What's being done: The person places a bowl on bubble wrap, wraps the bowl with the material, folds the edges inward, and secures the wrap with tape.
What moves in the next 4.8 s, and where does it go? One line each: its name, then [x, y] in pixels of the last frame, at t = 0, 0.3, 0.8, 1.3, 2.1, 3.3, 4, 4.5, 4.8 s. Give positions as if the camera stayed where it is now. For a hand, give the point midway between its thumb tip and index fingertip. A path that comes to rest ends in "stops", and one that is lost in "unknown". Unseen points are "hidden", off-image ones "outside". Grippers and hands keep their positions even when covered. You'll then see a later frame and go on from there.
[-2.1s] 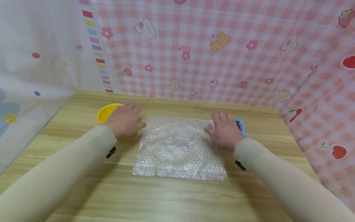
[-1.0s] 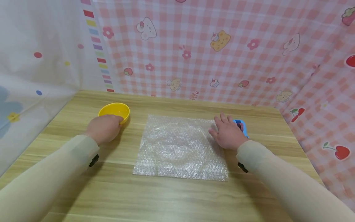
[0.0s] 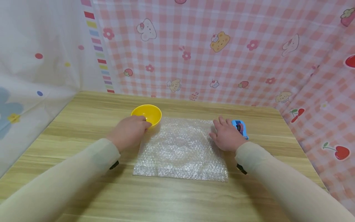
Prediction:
yellow plastic bowl: [146, 115] [161, 121] [180, 132] [186, 137] stops
clear bubble wrap sheet: [181, 146] [181, 146] [181, 146] [181, 146] [181, 146] [184, 153] stops
left hand: [148, 130] [160, 136] [174, 145] [180, 150] [180, 151] [181, 151] [181, 149] [181, 141] [180, 140]
right hand: [210, 126] [209, 126] [209, 127] [208, 127] [208, 125] [207, 122] [204, 124] [202, 122] [197, 122]

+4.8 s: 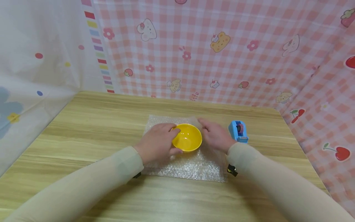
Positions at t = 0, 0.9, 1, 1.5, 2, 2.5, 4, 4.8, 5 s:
clear bubble wrap sheet: [183, 155] [183, 156] [183, 156] [183, 156] [183, 156] [181, 156] hidden [176, 153] [176, 153]
left hand: [180, 140] [179, 139] [179, 139] [179, 139] [179, 139] [176, 138] [151, 120] stops
right hand: [197, 122] [188, 131] [187, 132] [186, 134] [184, 136] [182, 137] unknown

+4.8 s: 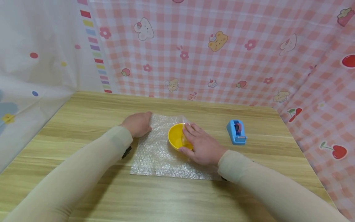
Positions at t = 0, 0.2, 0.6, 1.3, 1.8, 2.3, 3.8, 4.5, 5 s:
left hand: [151, 121] [151, 120] [153, 116] [156, 118] [159, 118] [166, 121] [178, 138] [180, 135] [185, 130]

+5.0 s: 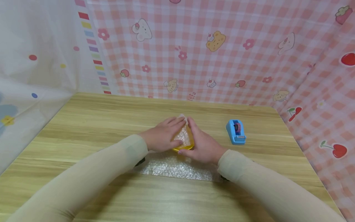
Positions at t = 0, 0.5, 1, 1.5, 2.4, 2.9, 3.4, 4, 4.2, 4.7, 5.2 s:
right hand: [181, 132] [185, 134] [186, 137] [188, 140] [201, 145] [207, 153] [210, 159] [210, 163] [211, 161] [215, 159] [214, 156]

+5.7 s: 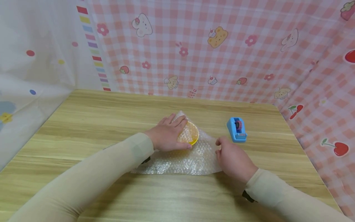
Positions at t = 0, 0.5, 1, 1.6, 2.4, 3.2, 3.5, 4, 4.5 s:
right hand: [213, 148] [210, 147] [209, 145] [200, 139] [192, 134] [185, 130] [183, 125] stops

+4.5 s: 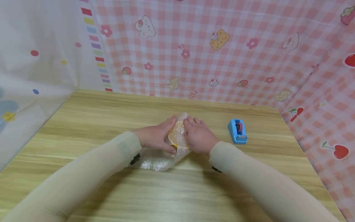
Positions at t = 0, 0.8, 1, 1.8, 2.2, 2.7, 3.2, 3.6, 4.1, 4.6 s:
clear bubble wrap sheet: [179, 149] [174, 148] [172, 147] stops
left hand: [176, 132] [171, 133] [166, 134] [155, 141] [150, 141] [148, 145] [146, 150] [143, 152] [141, 150] [146, 145]

